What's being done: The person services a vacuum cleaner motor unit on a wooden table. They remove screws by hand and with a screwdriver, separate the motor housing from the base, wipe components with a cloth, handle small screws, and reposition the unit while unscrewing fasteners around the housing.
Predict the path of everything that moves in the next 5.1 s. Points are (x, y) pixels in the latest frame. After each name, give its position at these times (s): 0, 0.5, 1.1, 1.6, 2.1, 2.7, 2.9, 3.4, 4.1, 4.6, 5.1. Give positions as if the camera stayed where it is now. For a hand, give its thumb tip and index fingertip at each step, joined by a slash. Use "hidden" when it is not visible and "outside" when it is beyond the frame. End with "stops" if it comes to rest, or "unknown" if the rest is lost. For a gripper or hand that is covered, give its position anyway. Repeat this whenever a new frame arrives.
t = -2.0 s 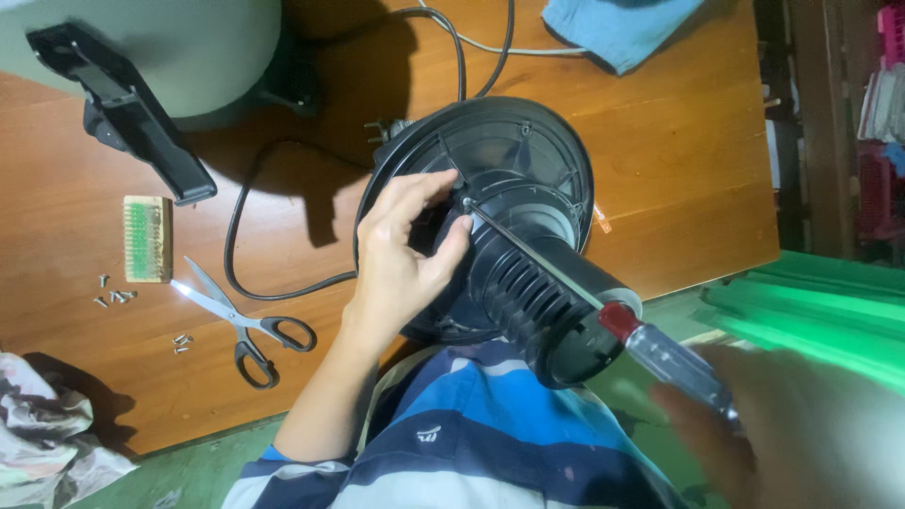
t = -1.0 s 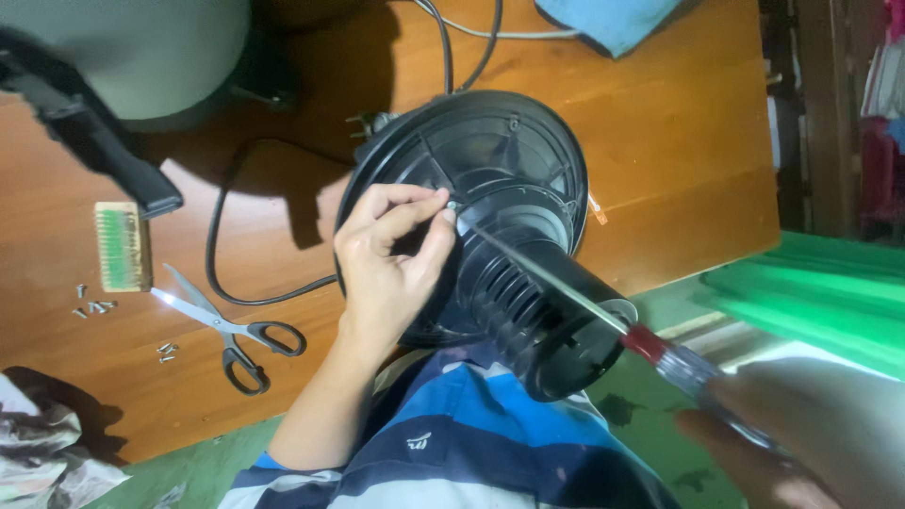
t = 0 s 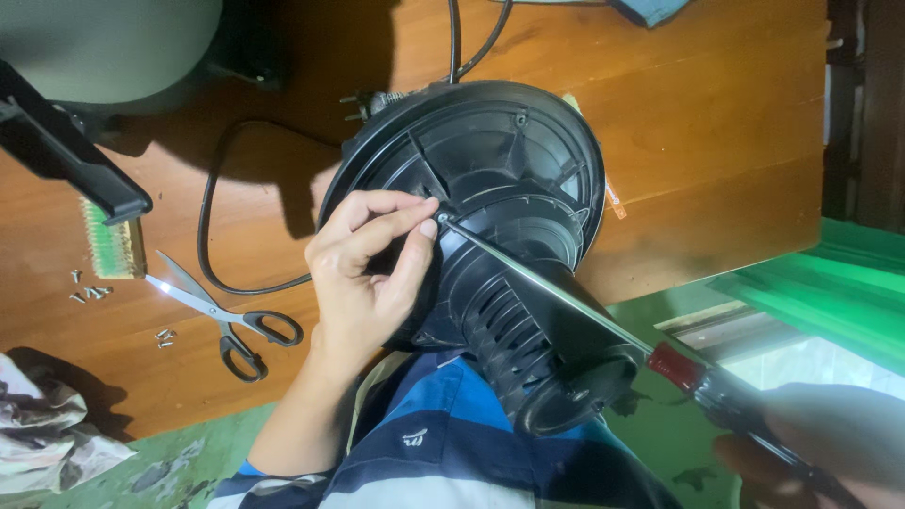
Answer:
screwdriver with red and purple handle: (648, 352) (625, 362) (621, 283) (599, 268) (569, 315) (617, 346) (635, 373) (631, 397) (577, 398) (575, 413) (578, 393)
black slotted cylindrical motor housing: (534, 325) (545, 319) (544, 284) (540, 280) (498, 250) stops
small silver screw: (443, 218) (445, 211) (437, 197) hidden hidden (431, 207) stops
left hand: (427, 225)/(429, 201) (433, 220)/(435, 195) (431, 198)/(434, 175) (493, 244)/(477, 217) (527, 318)/(519, 269) (643, 404)/(666, 355) (670, 417)/(684, 374) (632, 392)/(646, 375) (549, 342)/(575, 335) (537, 347)/(580, 350) (531, 345)/(590, 343)
right hand: (690, 425)/(732, 375) (694, 402)/(728, 356) (691, 356)/(717, 313) (675, 400)/(734, 363) (675, 430)/(711, 387) (665, 396)/(720, 376) (648, 395)/(714, 376) (608, 419)/(672, 394) (592, 475)/(642, 459) outside/(648, 504) (563, 486)/(647, 473)

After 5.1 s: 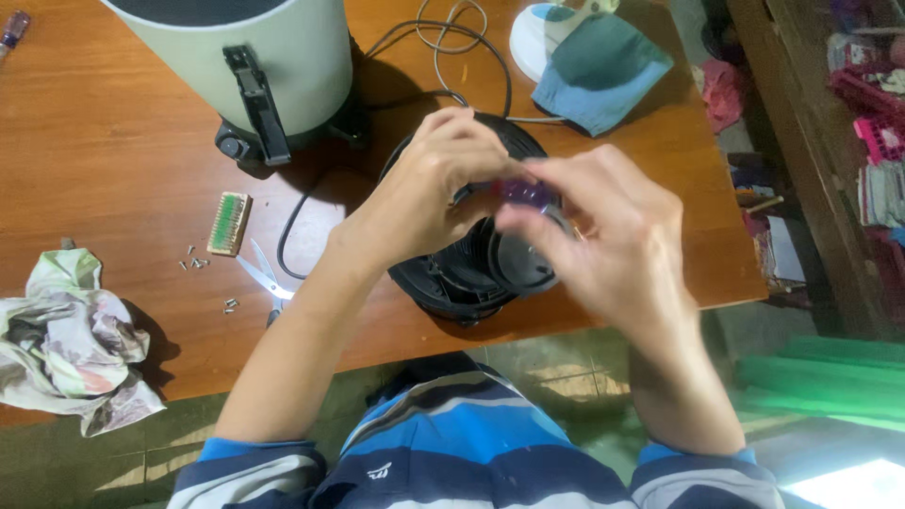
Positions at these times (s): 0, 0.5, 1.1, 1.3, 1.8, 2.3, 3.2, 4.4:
screwdriver with red and purple handle: (513, 188) (525, 193) (516, 166) (522, 169) (530, 153) (570, 188) (581, 204) (579, 201)
round black vacuum motor base: (464, 222) (464, 222) (464, 222) (464, 222) (464, 222) (472, 214) (481, 218) (481, 216)
black slotted cylindrical motor housing: (512, 247) (512, 247) (512, 247) (512, 247) (512, 247) (514, 246) (532, 259) (533, 257)
left hand: (498, 208)/(523, 180) (505, 211)/(537, 184) (512, 188)/(542, 154) (515, 186)/(538, 162) (425, 144)/(443, 123) (433, 189)/(422, 159) (445, 200)/(433, 175) (446, 200)/(435, 175)
right hand: (502, 214)/(535, 182) (510, 209)/(554, 180) (551, 198)/(528, 156) (546, 196)/(545, 148) (605, 175)/(566, 136) (577, 193)/(593, 174) (597, 228)/(610, 199) (598, 227)/(616, 209)

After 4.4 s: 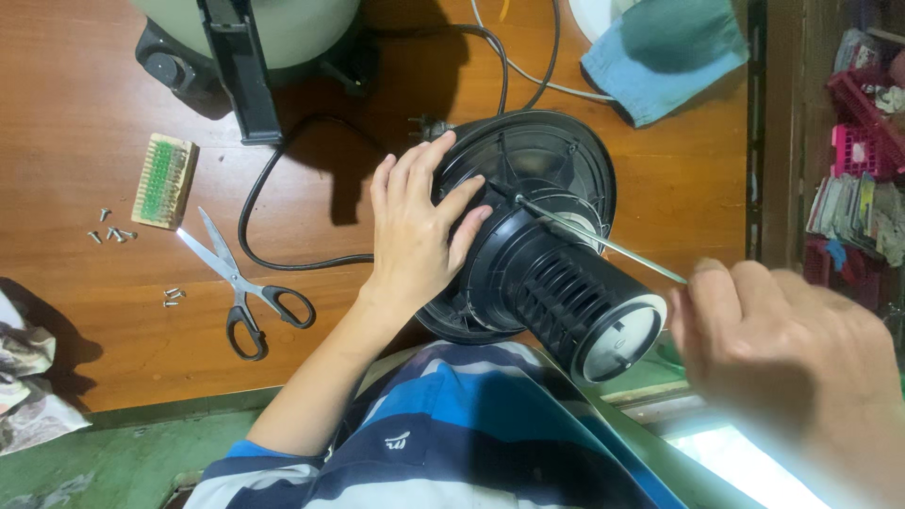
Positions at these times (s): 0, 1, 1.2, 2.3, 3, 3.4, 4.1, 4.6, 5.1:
screwdriver with red and purple handle: (665, 271) (655, 269) (662, 273) (653, 279) (654, 290) (643, 313) (650, 322) (634, 309) (633, 281)
black slotted cylindrical motor housing: (566, 288) (563, 289) (563, 289) (563, 295) (565, 300) (564, 308) (571, 311) (559, 295) (552, 289)
small silver screw: (519, 198) (518, 199) (519, 199) (517, 201) (511, 207) (515, 211) (514, 223) (510, 204) (520, 200)
left hand: (484, 215)/(476, 181) (482, 214)/(475, 181) (481, 213)/(475, 181) (493, 216)/(496, 190) (496, 220)/(501, 195) (499, 222)/(502, 196) (502, 224)/(503, 195) (497, 216)/(498, 190) (493, 206)/(493, 186)
right hand: (686, 315)/(711, 298) (711, 325)/(708, 297) (690, 317)/(703, 269) (686, 326)/(703, 310) (703, 349)/(700, 315) (717, 371)/(672, 331) (689, 383)/(692, 320) (658, 365)/(664, 306) (649, 322)/(659, 278)

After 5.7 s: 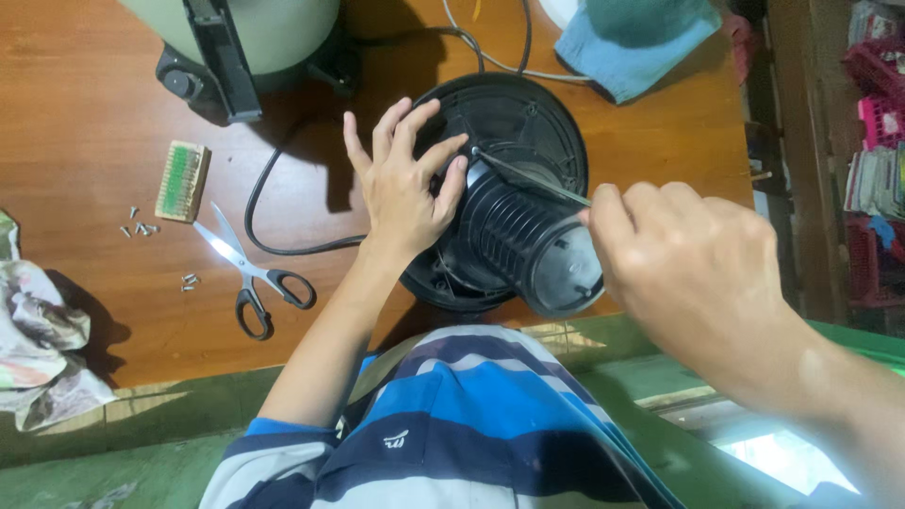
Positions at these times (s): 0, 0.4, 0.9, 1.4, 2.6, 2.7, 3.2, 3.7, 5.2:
screwdriver with red and purple handle: (580, 199) (582, 198) (578, 191) (611, 194) (633, 169) (635, 170) (645, 204) (684, 206) (625, 241)
round black vacuum motor base: (482, 192) (480, 192) (477, 190) (475, 189) (456, 178) (457, 175) (463, 176) (462, 174) (475, 170)
black slotted cylindrical motor housing: (526, 235) (528, 232) (531, 235) (536, 235) (540, 213) (539, 211) (545, 209) (547, 207) (550, 222)
small silver screw: (475, 151) (473, 150) (472, 147) (472, 146) (473, 158) (476, 158) (482, 168) (477, 171) (465, 188)
left hand: (461, 161)/(462, 143) (463, 159)/(464, 142) (467, 159)/(472, 139) (455, 146)/(447, 104) (437, 169)/(394, 106) (448, 169)/(423, 115) (463, 177)/(466, 164) (448, 183)/(447, 163) (451, 202)/(448, 184)
right hand: (609, 232)/(622, 214) (626, 233)/(639, 221) (636, 232)/(634, 209) (630, 225)/(628, 172) (652, 182)/(669, 181) (657, 185)/(679, 179) (700, 255)/(668, 197) (700, 226)/(674, 215) (681, 291)/(659, 257)

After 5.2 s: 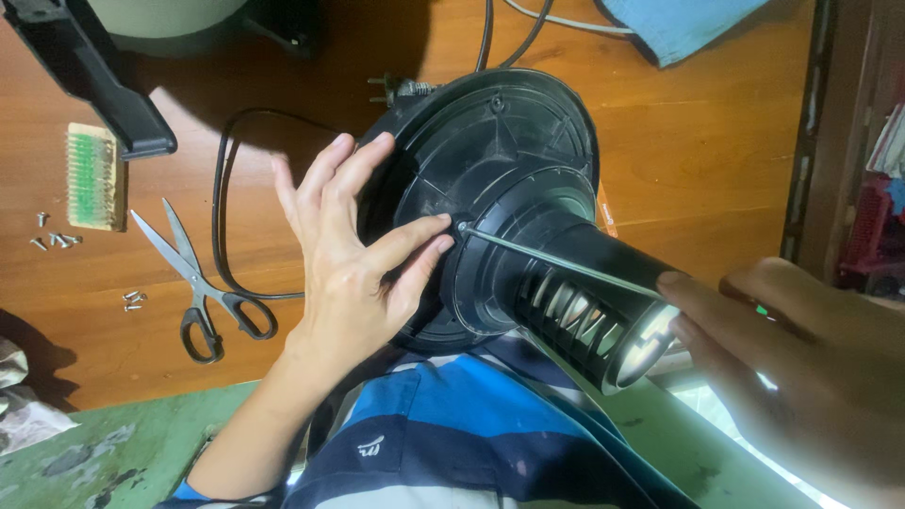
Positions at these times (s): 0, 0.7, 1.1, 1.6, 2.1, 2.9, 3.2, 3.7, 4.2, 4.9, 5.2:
screwdriver with red and purple handle: (651, 293) (657, 271) (697, 239) (734, 287) (829, 353) (474, 380) (471, 378) (495, 377) (691, 390) (807, 307) (759, 274)
round black vacuum motor base: (477, 209) (475, 209) (476, 209) (472, 209) (472, 211) (463, 197) stops
black slotted cylindrical motor housing: (568, 290) (568, 288) (572, 285) (577, 280) (614, 284) (580, 205) (577, 189) (589, 178) (588, 233) (600, 251) (597, 238)
small silver screw: (462, 226) (461, 223) (461, 222) (459, 215) (479, 195) hidden hidden hidden hidden hidden hidden
left hand: (444, 246)/(441, 227) (440, 243)/(437, 221) (434, 241)/(439, 220) (403, 241)/(402, 223) (418, 242)/(412, 207) (372, 80)/(411, 33) (423, 81)/(422, 22) (403, 94)/(395, 10) (408, 135)/(372, 53) (447, 186)/(435, 160) (430, 183)/(413, 165)
right hand: (708, 371)/(689, 324) (685, 305)/(675, 284) (707, 275)/(711, 258) (605, 382)/(704, 294) (607, 349)/(755, 332) (527, 342)/(527, 342) (524, 344)/(523, 341) (538, 319)/(549, 336) (547, 371)/(658, 383) (599, 330)/(758, 257) (619, 287)/(702, 267)

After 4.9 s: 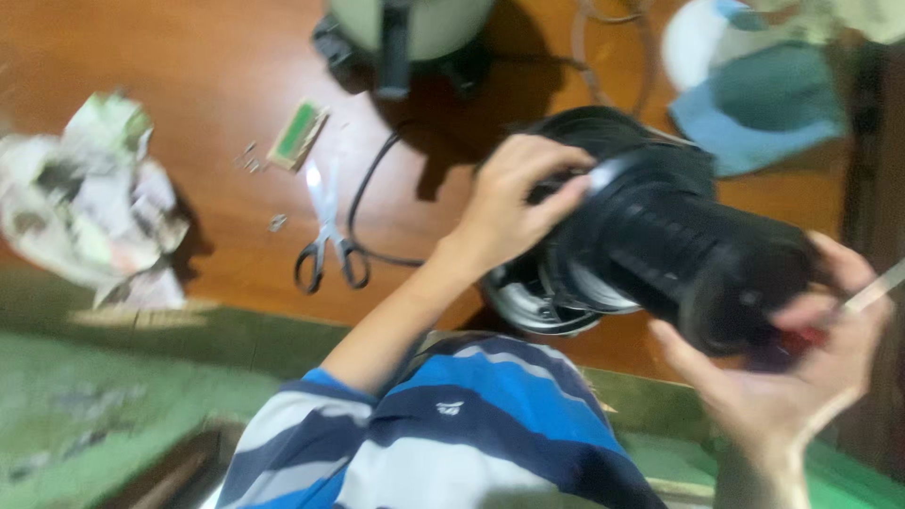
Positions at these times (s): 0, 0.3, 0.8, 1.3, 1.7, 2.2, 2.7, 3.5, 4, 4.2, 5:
screwdriver with red and purple handle: (841, 314) (804, 331) (785, 304) (758, 309) (795, 340) (793, 339) (787, 329) (781, 344) (748, 305) (744, 299) (686, 303)
black slotted cylindrical motor housing: (682, 250) (676, 260) (663, 262) (653, 274) (666, 289) (661, 283) (652, 280) (643, 285) (643, 280) (646, 273) (636, 250)
small silver screw: hidden hidden (451, 223) (470, 278) (463, 285) (440, 280) (447, 282) (475, 264) (489, 256) (490, 253) (470, 296)
left hand: (579, 185)/(578, 164) (568, 180)/(562, 164) (441, 229)/(455, 207) (455, 275)/(469, 260) (453, 280)/(463, 267) (443, 279)/(446, 266) (456, 278)/(454, 261) (489, 255)/(483, 239) (502, 251)/(496, 235) (499, 253)/(497, 240) (462, 288)/(445, 259)
right hand: (666, 330)/(802, 273) (676, 332)/(753, 321) (668, 325)/(768, 277) (653, 331)/(744, 291) (675, 338)/(773, 309) (665, 337)/(762, 322) (647, 332)/(753, 313) (631, 348)/(737, 332) (625, 335)/(735, 287) (666, 339)/(725, 306) (633, 341)/(624, 318)

